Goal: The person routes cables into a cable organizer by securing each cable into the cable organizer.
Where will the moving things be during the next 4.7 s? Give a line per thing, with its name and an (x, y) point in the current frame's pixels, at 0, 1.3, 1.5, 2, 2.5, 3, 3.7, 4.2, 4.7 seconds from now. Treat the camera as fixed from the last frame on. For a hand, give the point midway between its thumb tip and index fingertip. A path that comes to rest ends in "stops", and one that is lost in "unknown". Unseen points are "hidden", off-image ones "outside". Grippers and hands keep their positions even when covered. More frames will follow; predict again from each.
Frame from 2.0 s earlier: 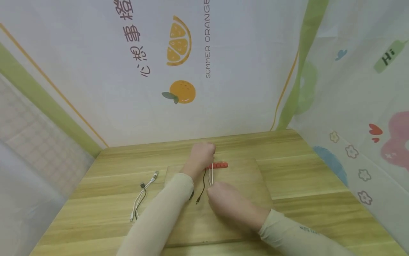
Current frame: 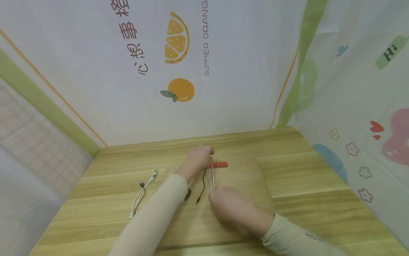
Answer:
short black cable: (141, 201) (141, 201) (141, 201) (141, 201) (141, 201) (141, 201) (141, 201) (133, 208) (136, 208)
left hand: (210, 157) (211, 160) (211, 161) (205, 159) (181, 156) (157, 163) (135, 184) (136, 187) (136, 187)
right hand: (213, 207) (207, 217) (207, 218) (200, 219) (185, 221) (169, 225) (139, 244) (133, 244) (137, 244)

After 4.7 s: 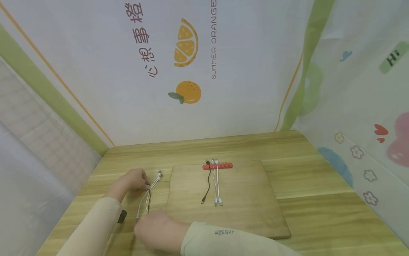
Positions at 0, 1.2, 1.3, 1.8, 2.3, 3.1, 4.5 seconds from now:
short black cable: (149, 201) (151, 199) (151, 200) (154, 199) (154, 194) (169, 172) (221, 162)
left hand: (143, 186) (143, 186) (143, 186) (143, 186) (143, 183) (160, 159) (215, 149)
right hand: (145, 240) (146, 235) (147, 235) (152, 232) (158, 229) (173, 205) (217, 200)

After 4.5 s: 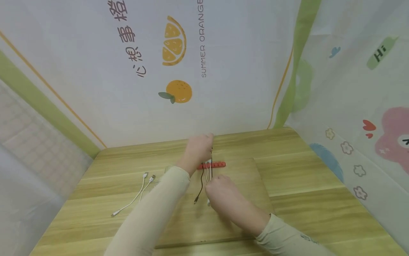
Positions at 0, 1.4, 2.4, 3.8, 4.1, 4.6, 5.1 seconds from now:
short black cable: (212, 162) (216, 175) (216, 176) (214, 182) stops
left hand: (207, 148) (215, 161) (211, 158) (168, 164) (147, 170) (143, 177) (148, 177)
right hand: (209, 200) (216, 201) (215, 203) (212, 215) (200, 219) (165, 226) (141, 231)

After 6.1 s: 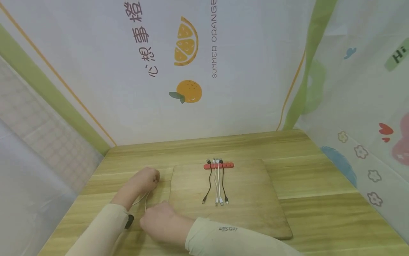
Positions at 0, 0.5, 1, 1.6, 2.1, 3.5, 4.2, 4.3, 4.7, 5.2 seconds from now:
short white cable: (146, 198) (150, 190) (160, 181) (169, 171) (177, 165) (219, 168) (222, 173) (224, 173) (227, 175) (229, 176)
left hand: (153, 183) (152, 172) (156, 160) (164, 150) (173, 146) (216, 149) (219, 155) (221, 156) (224, 157) (223, 160)
right hand: (149, 230) (152, 225) (162, 210) (171, 202) (181, 197) (217, 193) (219, 199) (221, 199) (227, 199) (230, 202)

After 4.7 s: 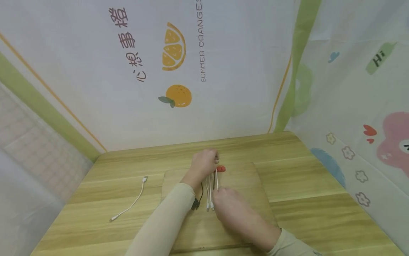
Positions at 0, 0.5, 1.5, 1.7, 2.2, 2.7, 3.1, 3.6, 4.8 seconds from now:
left hand: (215, 161) (215, 163) (215, 165) (215, 165) (213, 165) (212, 166) (196, 162) (157, 169) (133, 189)
right hand: (217, 203) (220, 207) (223, 209) (222, 209) (224, 213) (223, 216) (213, 217) (194, 227) (145, 248)

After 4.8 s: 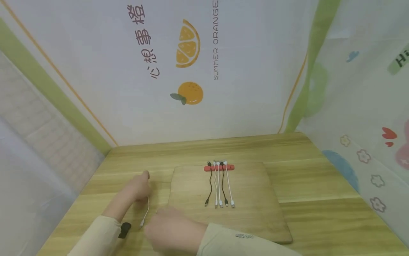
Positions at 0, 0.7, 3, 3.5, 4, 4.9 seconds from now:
short white cable: (148, 203) (147, 196) (141, 201) (141, 201) (141, 201) (163, 157)
left hand: (144, 184) (133, 186) (135, 192) (135, 193) (139, 192) (154, 142)
right hand: (156, 240) (139, 236) unknown

